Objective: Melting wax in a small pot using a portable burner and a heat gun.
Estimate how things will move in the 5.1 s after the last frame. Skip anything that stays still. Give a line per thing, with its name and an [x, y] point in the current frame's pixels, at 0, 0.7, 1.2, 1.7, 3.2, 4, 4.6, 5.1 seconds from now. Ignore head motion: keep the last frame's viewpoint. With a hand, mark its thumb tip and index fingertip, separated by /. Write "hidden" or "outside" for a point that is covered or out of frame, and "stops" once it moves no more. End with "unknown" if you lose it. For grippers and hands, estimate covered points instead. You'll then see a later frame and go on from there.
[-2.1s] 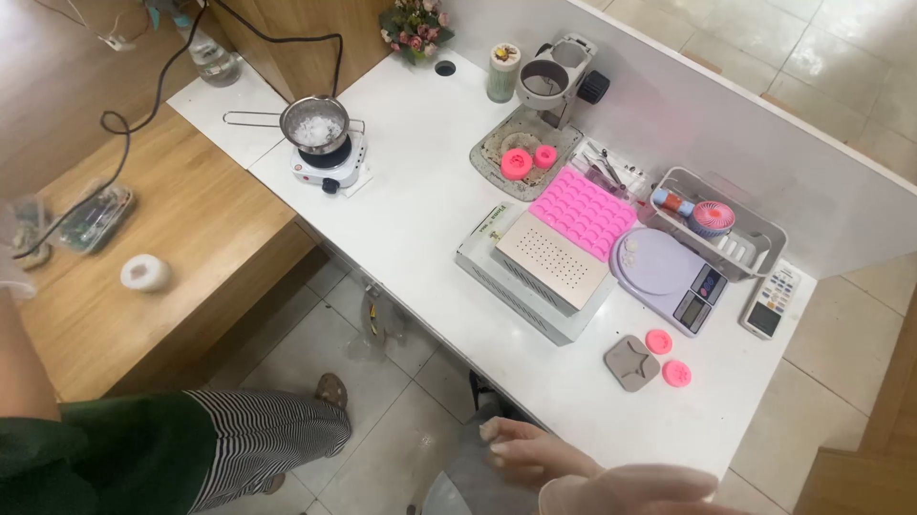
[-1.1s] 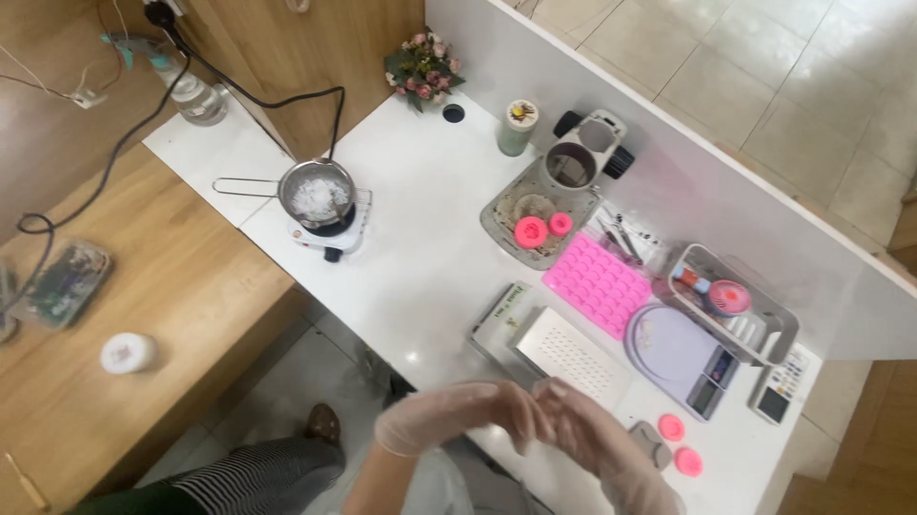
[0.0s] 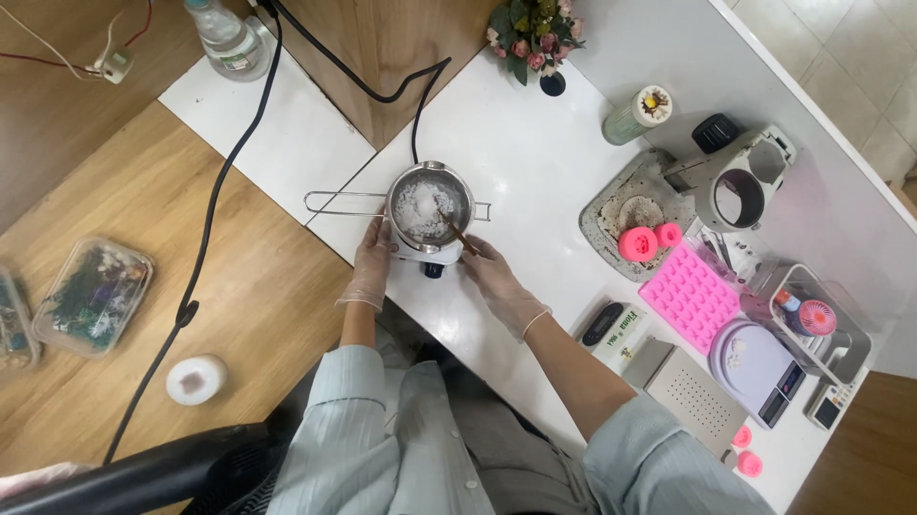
small steel melting pot with wire handle: [430, 206] [457, 228] [457, 228] [447, 226] [444, 225] [449, 226] stops
white portable electric burner: [428, 250] [442, 259] [450, 270] stops
thin gold stirring spoon: [456, 232] [456, 232] [508, 286] [493, 244] [464, 255] [473, 233] [484, 207] [490, 179]
left hand: [389, 224]/[388, 212] [395, 232]/[394, 221] [392, 200]/[341, 169] [422, 268]/[385, 269] [423, 287]/[407, 255] stops
right hand: [462, 252]/[464, 239] [514, 257]/[506, 258] [493, 269]/[489, 280] [494, 221]/[488, 213] [477, 254]/[470, 242] [474, 250]/[470, 239] [482, 263]/[473, 251] [487, 256]/[479, 247]

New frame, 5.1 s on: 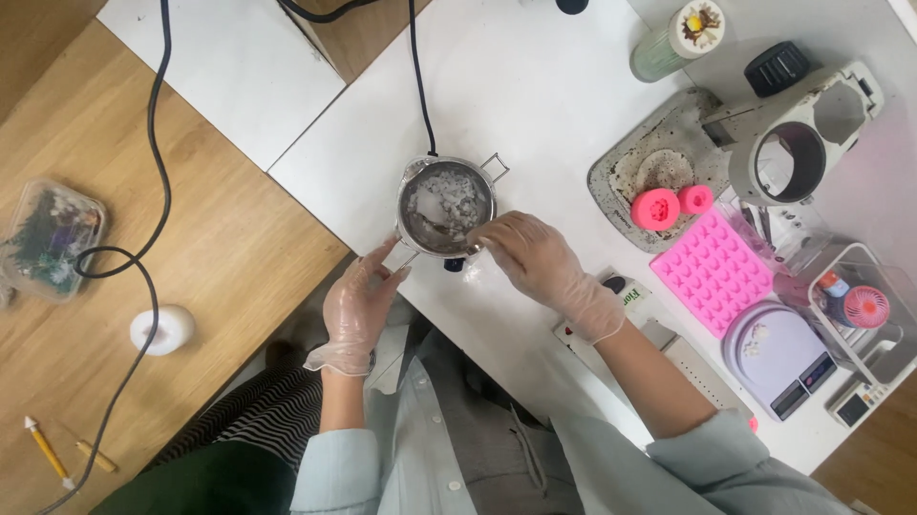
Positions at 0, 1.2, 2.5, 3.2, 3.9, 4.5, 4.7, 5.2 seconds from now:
thin gold stirring spoon: [461, 237] [453, 229] [467, 216] [466, 198] [443, 206] [441, 197] [423, 214] [432, 165]
right hand: [480, 252]/[472, 241] [459, 234]/[458, 225] [479, 219]/[483, 211] [477, 217]/[477, 198] [459, 222]/[459, 204] [453, 220]/[435, 200] [453, 228]/[427, 223] [468, 169]/[443, 166]

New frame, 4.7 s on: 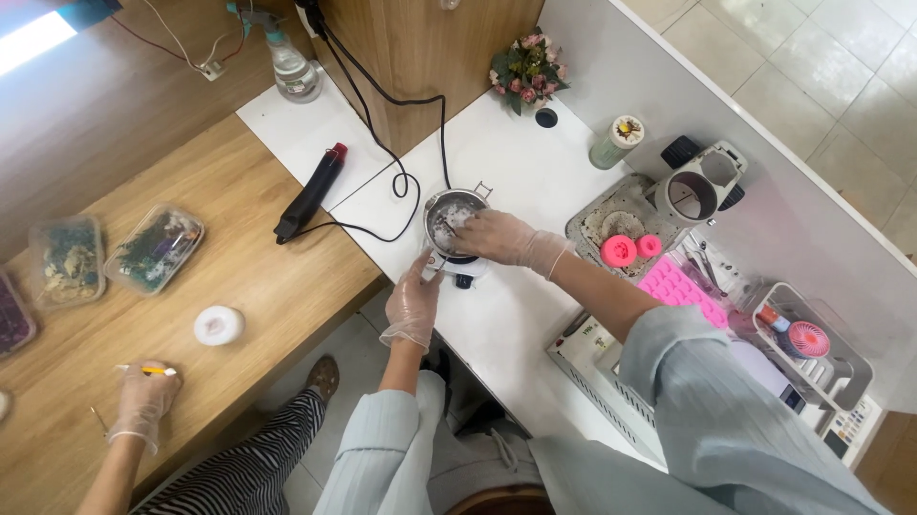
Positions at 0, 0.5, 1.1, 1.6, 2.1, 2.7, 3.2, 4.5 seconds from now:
thin gold stirring spoon: [451, 229] [459, 197] [480, 231] [471, 206] [477, 219] [472, 214] [469, 228] [492, 233]
left hand: [442, 274]/[428, 251] [443, 275]/[431, 251] [445, 271]/[429, 248] [446, 271]/[430, 246] [448, 269]/[430, 247] [450, 271]/[434, 247] [451, 270]/[430, 245] [439, 326]/[392, 299]
right hand: [473, 240]/[454, 235] [484, 199]/[466, 198] [504, 236]/[490, 233] [488, 223]/[480, 217] [495, 226]/[484, 218] [484, 225]/[480, 220] [483, 229]/[478, 225] [500, 231]/[498, 225]

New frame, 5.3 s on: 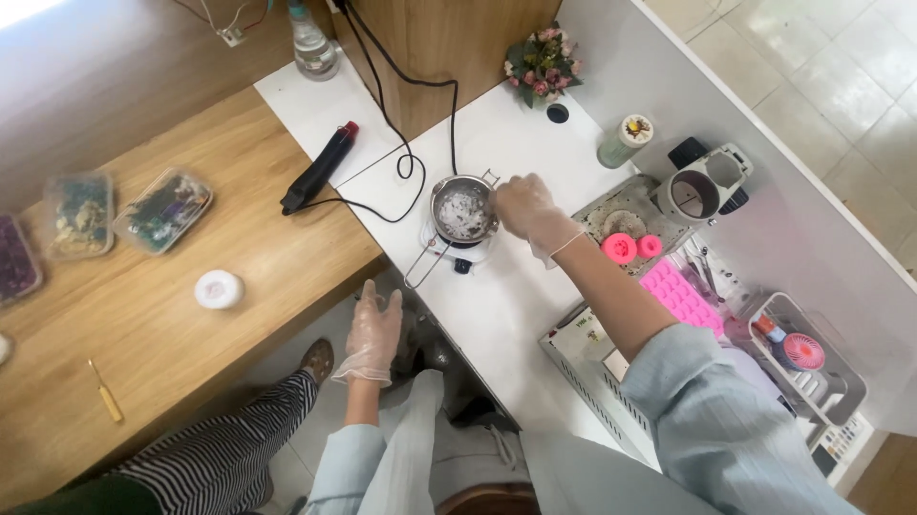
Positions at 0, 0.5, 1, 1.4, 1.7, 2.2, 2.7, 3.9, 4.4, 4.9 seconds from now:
black corded heat gun with red nozzle: [319, 169] [324, 161] [330, 152] [325, 161] [317, 138] [359, 156] [600, 234] [527, 183] [536, 208] [543, 218]
left hand: [399, 297]/[369, 284] [319, 202]/[285, 183] [331, 191]/[293, 167] [337, 184]/[320, 193] [314, 137]/[329, 146] [447, 164]/[420, 120] [513, 226]/[488, 92] [527, 96]/[479, 80] [575, 108]/[559, 80] unknown
right hand: [503, 207]/[498, 207] [503, 197]/[496, 199] [518, 190]/[509, 192] [505, 193]/[507, 171] [526, 184]/[527, 160] [514, 206]/[467, 187] [692, 124]/[624, 116] [567, 157]/[576, 161] [593, 200]/[587, 208] [572, 211]/[572, 216]

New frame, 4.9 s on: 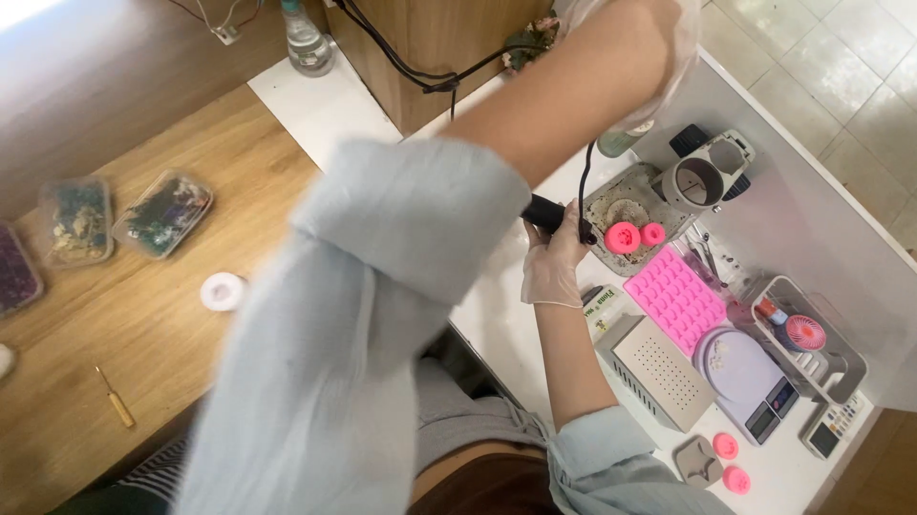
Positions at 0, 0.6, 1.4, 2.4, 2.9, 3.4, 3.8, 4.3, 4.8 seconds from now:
black corded heat gun with red nozzle: [545, 213] [520, 207] [518, 206] [518, 205] [518, 205] [515, 209] [521, 186] [509, 162] [500, 153]
right hand: [573, 205]/[573, 209] [566, 211]/[563, 211] [567, 205]/[561, 210] [567, 206]/[564, 209] [562, 206]/[556, 210] [560, 207]/[553, 211] [571, 164]/[568, 173] [545, 118]/[552, 132] [528, 101]/[539, 111]

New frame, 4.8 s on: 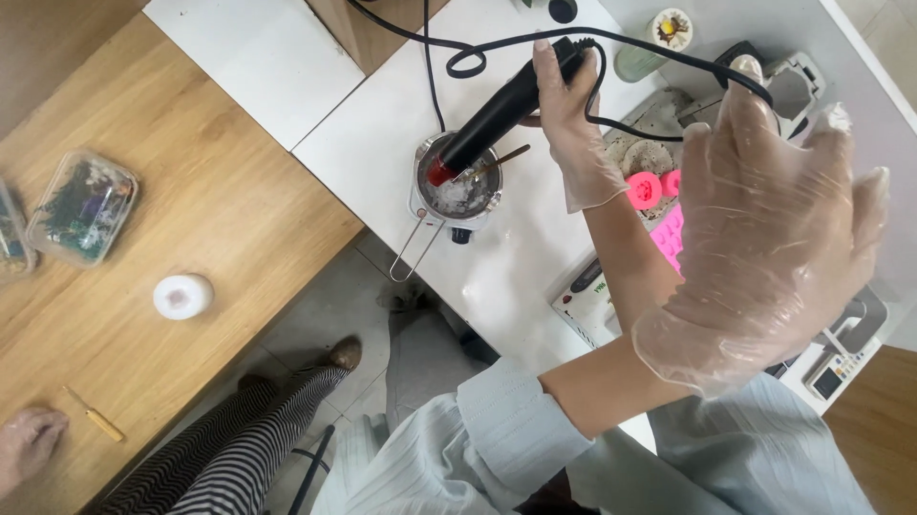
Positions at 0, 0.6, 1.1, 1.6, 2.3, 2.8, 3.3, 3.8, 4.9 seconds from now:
black corded heat gun with red nozzle: [502, 113] [493, 114] [509, 105] [577, 182] [603, 226] [597, 228] [591, 224] stops
left hand: [869, 179]/[814, 122] [212, 247]/[215, 235] [419, 152]/[424, 150] [284, 264]/[272, 275] [617, 125]/[656, 77] [617, 165]/[679, 139] [638, 192]/[687, 161] [643, 192]/[690, 155] [655, 199]/[700, 158]
right hand: [541, 40]/[555, 47] [512, 38]/[529, 34] [722, 156]/[731, 140] [742, 142]/[790, 113] [680, 220]/[668, 223] [676, 227]/[659, 225] [669, 225]/[654, 222] stops

